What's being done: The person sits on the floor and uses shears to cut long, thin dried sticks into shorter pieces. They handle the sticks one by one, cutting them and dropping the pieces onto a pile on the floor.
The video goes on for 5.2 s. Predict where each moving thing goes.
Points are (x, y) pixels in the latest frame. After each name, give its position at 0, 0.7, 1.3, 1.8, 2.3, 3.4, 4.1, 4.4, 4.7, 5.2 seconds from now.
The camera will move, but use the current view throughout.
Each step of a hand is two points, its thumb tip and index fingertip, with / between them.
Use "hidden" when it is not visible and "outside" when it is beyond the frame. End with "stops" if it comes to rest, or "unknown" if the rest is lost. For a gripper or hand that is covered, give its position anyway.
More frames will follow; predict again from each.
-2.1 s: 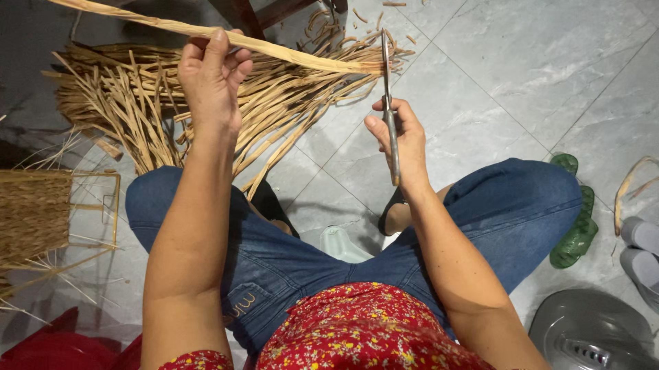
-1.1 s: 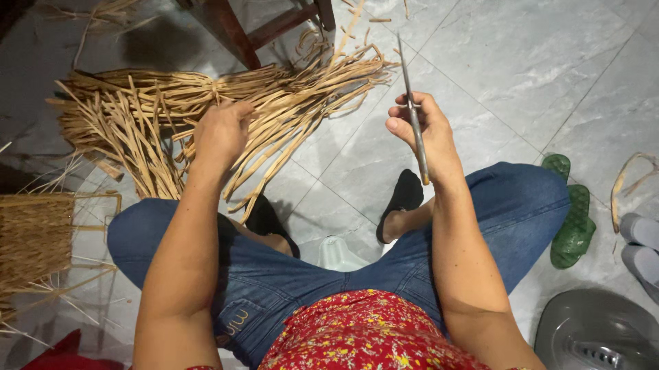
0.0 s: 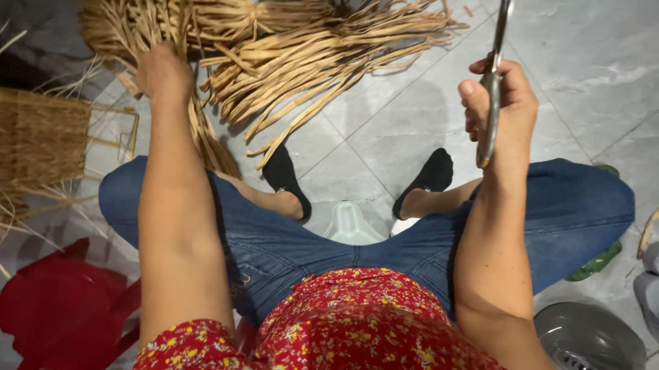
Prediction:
metal shears: (494, 67) (480, 66) (490, 66) (514, 65) (481, 68) (423, 112) (462, 85) (471, 81) (485, 75) (533, 75)
long dried stick: (324, 100) (323, 86) (329, 84) (344, 102) (260, 10) (169, 48) (361, 38) (395, 43) (374, 50) (409, 93)
left hand: (176, 64)/(177, 58) (278, 114)/(277, 116) (300, 123)/(292, 120) (344, 98)/(357, 105) (279, 18)/(287, 11) outside (310, 69)/(317, 49) (323, 80)/(330, 60) (322, 79)/(328, 58) (350, 113)/(358, 87)
right hand: (462, 81)/(476, 72) (447, 74)/(464, 64) (459, 73)/(472, 64) (482, 69)/(493, 55) (448, 91)/(461, 71) (402, 108)/(419, 96) (432, 103)/(451, 73) (444, 95)/(456, 77) (459, 83)/(466, 76) (484, 68)/(518, 52)

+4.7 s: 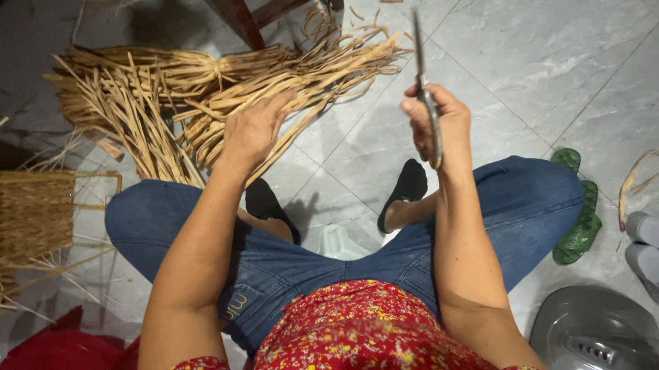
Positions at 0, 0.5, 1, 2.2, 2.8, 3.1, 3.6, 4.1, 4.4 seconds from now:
metal shears: (424, 90) (466, 85) (464, 77) (447, 78) (469, 80) (415, 102) (386, 105) (399, 103) (404, 97)
long dried stick: (324, 82) (368, 115) (172, 155) hidden hidden hidden hidden hidden hidden
long dried stick: hidden hidden hidden (328, 118) (286, 42) (210, 51) (231, 68) (231, 70) (259, 68)
left hand: (289, 113)/(292, 96) (320, 140)/(323, 117) (144, 128)/(141, 124) (306, 140)/(302, 136) (280, 38)/(282, 37) (223, 47)/(228, 50) (256, 63)/(259, 64) (266, 64)/(267, 65) (301, 87)/(297, 83)
right hand: (403, 100)/(410, 94) (424, 85)/(451, 69) (439, 74)/(453, 64) (422, 80)/(434, 72) (449, 81)/(451, 70) (395, 113)/(398, 97) (366, 122)/(371, 104) (383, 111)/(384, 109) (376, 113)/(389, 98)

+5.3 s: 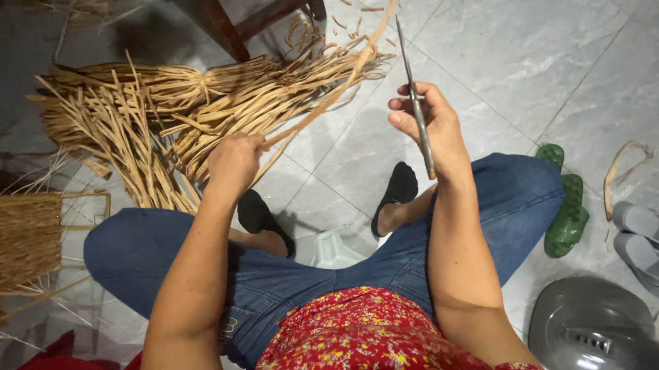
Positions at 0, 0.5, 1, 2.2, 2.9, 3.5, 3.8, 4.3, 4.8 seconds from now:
metal shears: (414, 98) (411, 96) (411, 91) (414, 84) (411, 88) (343, 123) (348, 122) (375, 105) (316, 158)
long dried stick: (319, 108) (311, 122) (172, 166) hidden hidden hidden hidden hidden hidden
long dried stick: (293, 136) (293, 136) (293, 136) (308, 120) (194, 100) (164, 98) (165, 103) (182, 104) (196, 120)
left hand: (260, 151)/(262, 147) (242, 151)/(250, 151) (164, 157)/(162, 159) (316, 148)/(315, 148) (192, 79)/(196, 63) (204, 91)/(206, 92) (213, 93)/(214, 96) (251, 105)/(248, 96) (258, 102)/(263, 97)
right hand: (389, 116)/(401, 91) (387, 113)/(399, 98) (384, 96)/(399, 87) (392, 90)/(403, 79) (391, 101)/(399, 85) (331, 144)/(331, 124) (332, 140)/(334, 128) (346, 125)/(362, 105) (308, 173)/(309, 156)

